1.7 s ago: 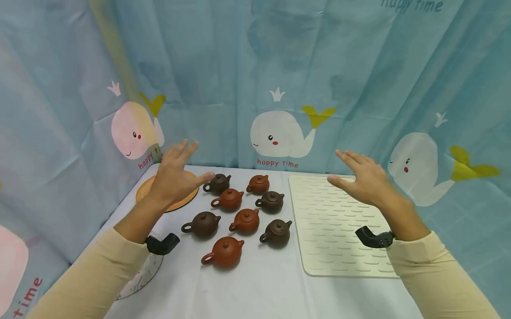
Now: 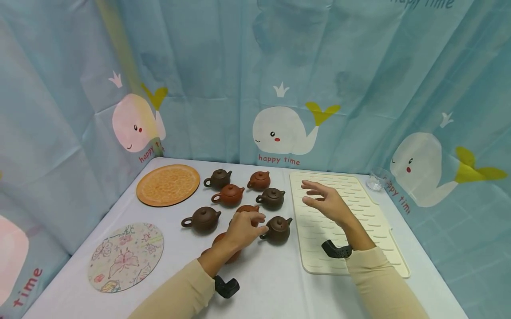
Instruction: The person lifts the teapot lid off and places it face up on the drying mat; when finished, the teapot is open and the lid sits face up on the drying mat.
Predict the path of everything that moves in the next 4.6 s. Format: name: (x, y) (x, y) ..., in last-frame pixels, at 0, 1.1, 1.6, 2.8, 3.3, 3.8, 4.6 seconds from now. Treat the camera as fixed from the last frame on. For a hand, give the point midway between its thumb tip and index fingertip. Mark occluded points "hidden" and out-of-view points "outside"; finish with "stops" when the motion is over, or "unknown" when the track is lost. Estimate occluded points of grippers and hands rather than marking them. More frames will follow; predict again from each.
dark brown teapot lid: (279, 223) (279, 223) (279, 223) (284, 212) (293, 205) (298, 202) (309, 202)
right hand: (299, 192) (279, 212) (275, 222) (282, 209) (294, 203) (296, 199) (300, 202)

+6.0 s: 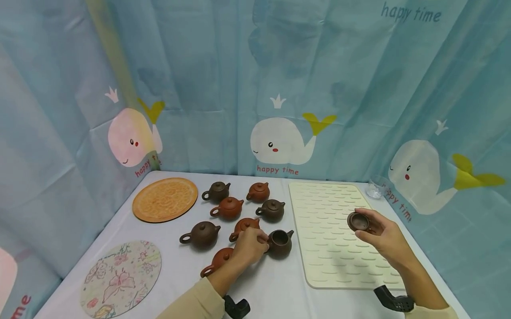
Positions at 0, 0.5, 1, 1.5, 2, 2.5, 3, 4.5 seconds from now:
dark brown teapot lid: (359, 222) (375, 234) (384, 248) (383, 257) stops
left hand: (263, 245) (263, 244) (264, 245) (264, 245) (264, 245) (263, 243) (258, 234) (209, 247)
right hand: (352, 223) (368, 235) (377, 247) (375, 258) (375, 260) (378, 256) (379, 247) (352, 231)

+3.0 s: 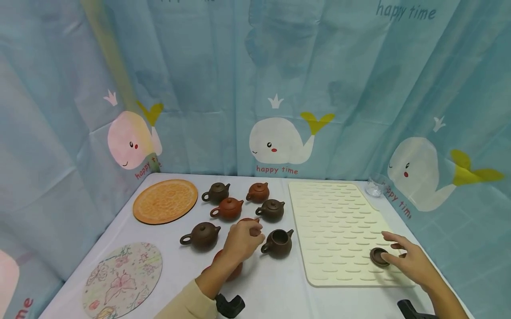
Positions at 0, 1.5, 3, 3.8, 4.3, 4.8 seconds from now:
left hand: (258, 234) (209, 247) (207, 268) stops
right hand: (379, 244) (351, 228) (290, 230) (247, 245) (232, 252) (222, 259)

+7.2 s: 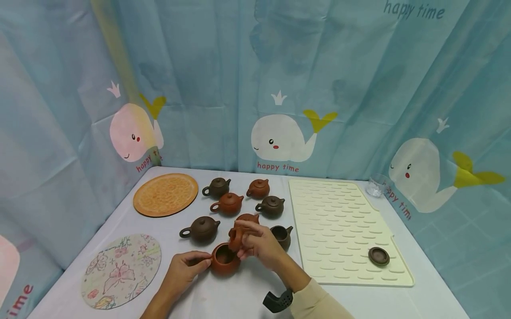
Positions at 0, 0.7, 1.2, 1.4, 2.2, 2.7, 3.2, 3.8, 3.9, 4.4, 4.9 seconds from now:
large red clay teapot lid: (236, 239) (242, 234) (250, 229) (258, 227) (289, 222) (314, 224) (329, 231) (335, 246) (336, 248) (337, 254) (335, 254)
right hand: (233, 234) (238, 232) (242, 231) (250, 228) (283, 226) (311, 227) (325, 233) (331, 247) (331, 250) (331, 254) (330, 255)

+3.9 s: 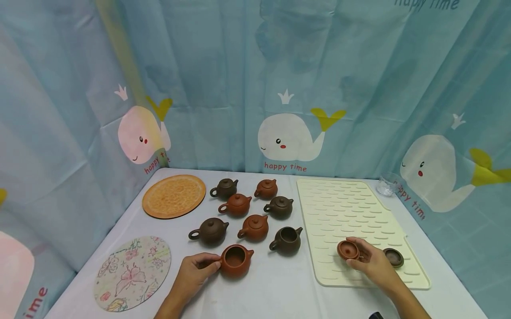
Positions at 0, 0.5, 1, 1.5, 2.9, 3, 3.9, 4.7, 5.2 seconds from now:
left hand: (215, 263) (215, 263) (215, 263) (215, 263) (225, 228) (227, 226) (239, 228) stops
right hand: (343, 251) (343, 255) (341, 256) (343, 254) (328, 216) (322, 214) (271, 210) (250, 220) (248, 224)

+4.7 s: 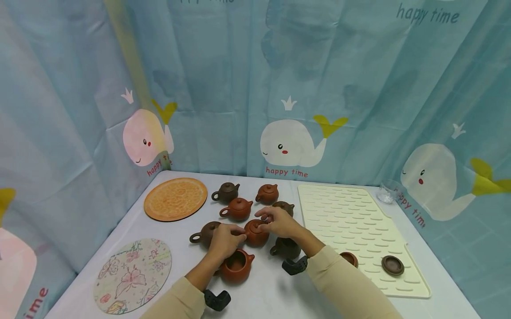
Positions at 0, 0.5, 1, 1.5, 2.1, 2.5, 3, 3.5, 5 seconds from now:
small red clay teapot lid: (257, 226) (256, 227) (256, 226) (256, 225) (259, 213) (264, 209) (269, 207) (274, 212) (341, 211)
right hand: (251, 225) (249, 228) (248, 227) (249, 226) (256, 213) (261, 209) (266, 204) (269, 207) (335, 212)

